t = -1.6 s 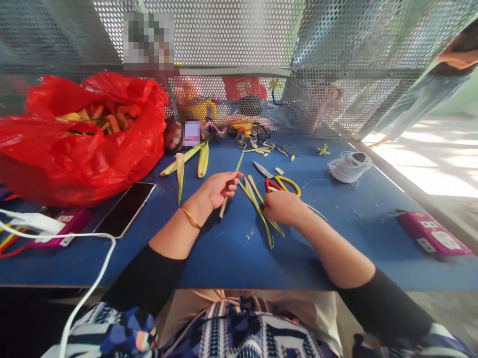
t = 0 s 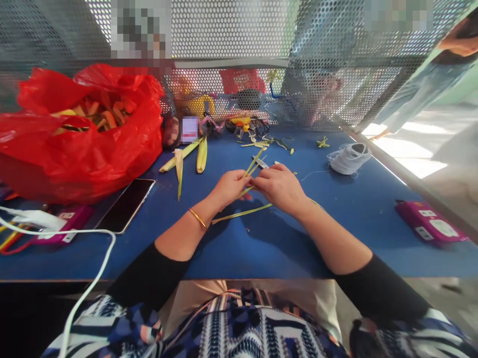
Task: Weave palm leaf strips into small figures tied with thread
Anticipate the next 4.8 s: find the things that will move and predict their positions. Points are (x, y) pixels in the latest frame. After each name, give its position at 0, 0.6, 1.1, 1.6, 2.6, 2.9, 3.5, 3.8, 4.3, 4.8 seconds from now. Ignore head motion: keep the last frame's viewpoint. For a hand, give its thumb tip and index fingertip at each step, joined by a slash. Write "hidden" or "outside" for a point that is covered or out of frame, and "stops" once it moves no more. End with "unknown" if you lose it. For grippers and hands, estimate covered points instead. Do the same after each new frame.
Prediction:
bunch of palm leaf strips: (245, 177) (230, 181) (240, 176) (233, 154) (264, 174) (254, 179) (239, 182) (233, 179) (226, 182) (232, 188)
thin pale palm leaf strip: (258, 209) (258, 209) (258, 209) (258, 209) (258, 209) (258, 209) (289, 200) (303, 196) (271, 126) (262, 141)
left hand: (252, 179)/(253, 185) (238, 170)/(241, 172) (249, 165)/(252, 172) (246, 148)/(245, 169) (268, 175)/(258, 191) (262, 175)/(258, 186) (250, 180)/(252, 188) (244, 175)/(247, 182) (242, 163)/(242, 169) (249, 174)/(250, 181)
right hand: (252, 185)/(254, 189) (255, 202)/(253, 206) (254, 175)/(249, 171) (261, 177)/(235, 189) (272, 159)/(276, 162) (254, 171)/(259, 176) (260, 167)/(264, 169) (307, 199)/(309, 198) (279, 129)/(284, 132) (305, 179)/(299, 176)

